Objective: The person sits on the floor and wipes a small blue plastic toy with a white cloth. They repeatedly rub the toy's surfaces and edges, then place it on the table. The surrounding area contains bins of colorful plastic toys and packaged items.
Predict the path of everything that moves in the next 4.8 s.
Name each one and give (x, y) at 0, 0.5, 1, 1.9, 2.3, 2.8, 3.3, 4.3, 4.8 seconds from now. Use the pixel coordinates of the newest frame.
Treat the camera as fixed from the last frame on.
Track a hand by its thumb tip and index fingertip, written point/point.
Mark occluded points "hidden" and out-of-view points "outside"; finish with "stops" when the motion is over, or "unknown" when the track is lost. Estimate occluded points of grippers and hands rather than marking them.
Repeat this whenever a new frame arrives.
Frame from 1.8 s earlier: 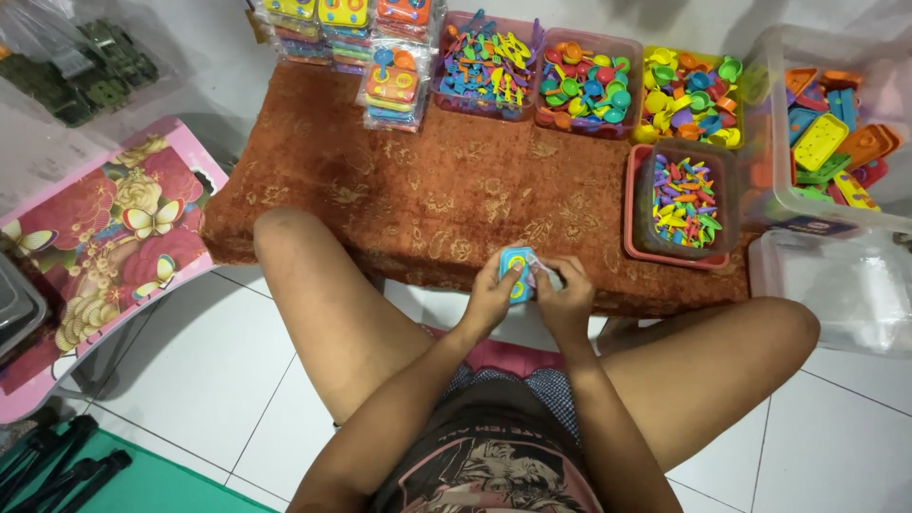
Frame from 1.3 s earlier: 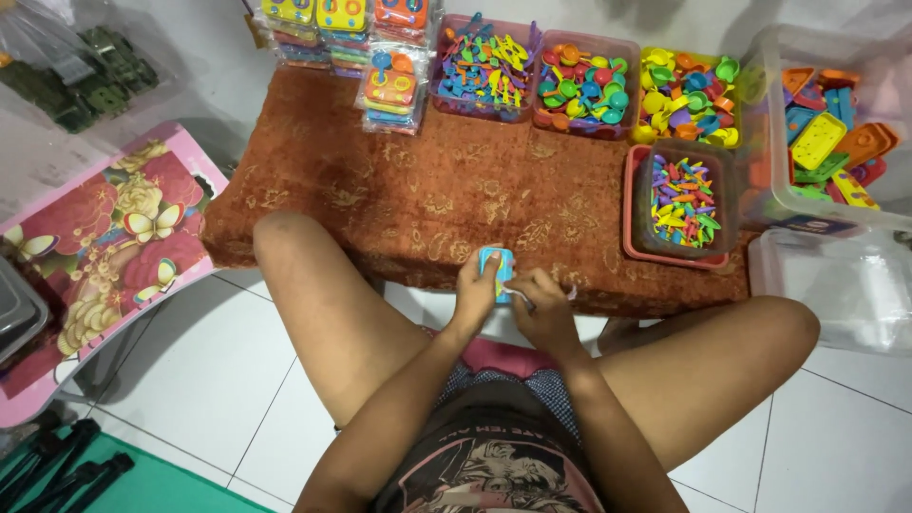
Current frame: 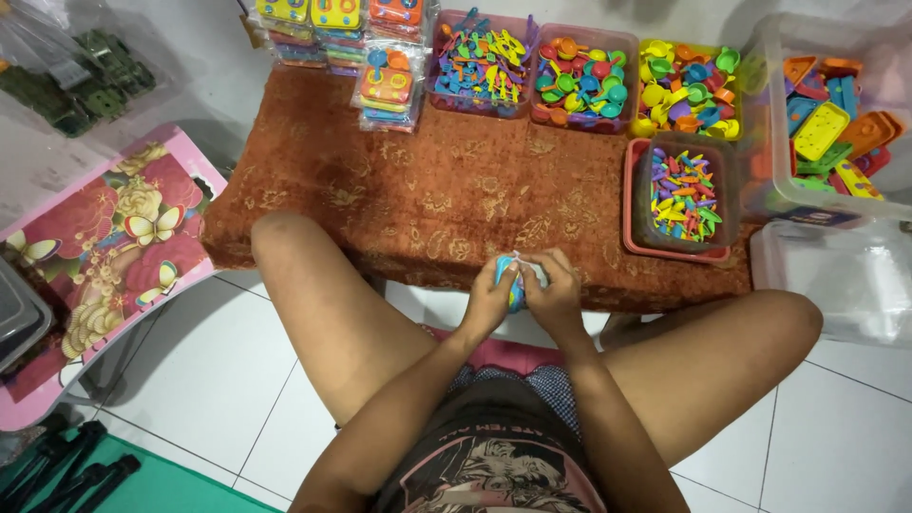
blue toy stove with yellow burners: (509, 279) (513, 272) (511, 276) (502, 278) (507, 282) (503, 285) (537, 220) (540, 203) (540, 203)
white cloth: (530, 268) (542, 272) (533, 279) (531, 279) (531, 280) (525, 292) (584, 301) (586, 281) (591, 268)
left hand: (520, 266)/(522, 258) (528, 279)/(529, 270) (520, 288)/(523, 268) (517, 288)/(517, 279) (518, 292)/(509, 269) (511, 296)/(508, 281) (547, 226)/(533, 203) unknown
right hand: (524, 269)/(520, 262) (539, 271)/(533, 263) (525, 274)/(519, 268) (523, 272)/(516, 269) (521, 277)/(514, 271) (509, 285)/(502, 282) (606, 255)/(614, 253) (605, 277)/(610, 270) (602, 270)/(616, 261)

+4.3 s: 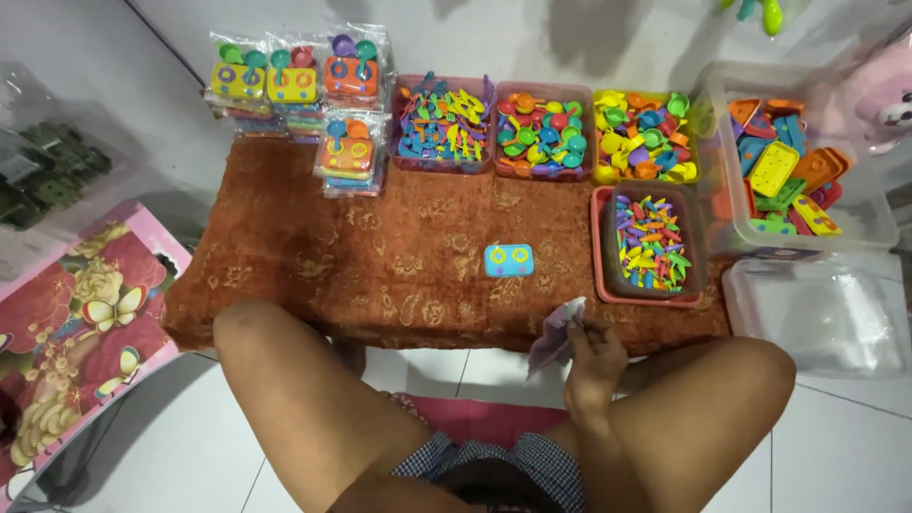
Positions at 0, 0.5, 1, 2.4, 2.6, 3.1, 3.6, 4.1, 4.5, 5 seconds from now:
white cloth: (556, 335) (556, 329) (501, 333) (469, 312) (477, 332) (485, 335) (492, 327) (500, 334) (503, 316) (503, 329)
small yellow toy pan: hidden hidden hidden (480, 329) (480, 324) (475, 324) (493, 318) (501, 324) (493, 327) (513, 314)
right hand: (573, 330)/(578, 322) (566, 330)/(579, 321) (618, 181)/(620, 177) (472, 340)/(483, 331) (519, 312)/(517, 314) (508, 335)/(504, 334) (502, 330)/(500, 330) (507, 329)/(513, 330) (503, 336)/(508, 331) (518, 320)/(517, 304)

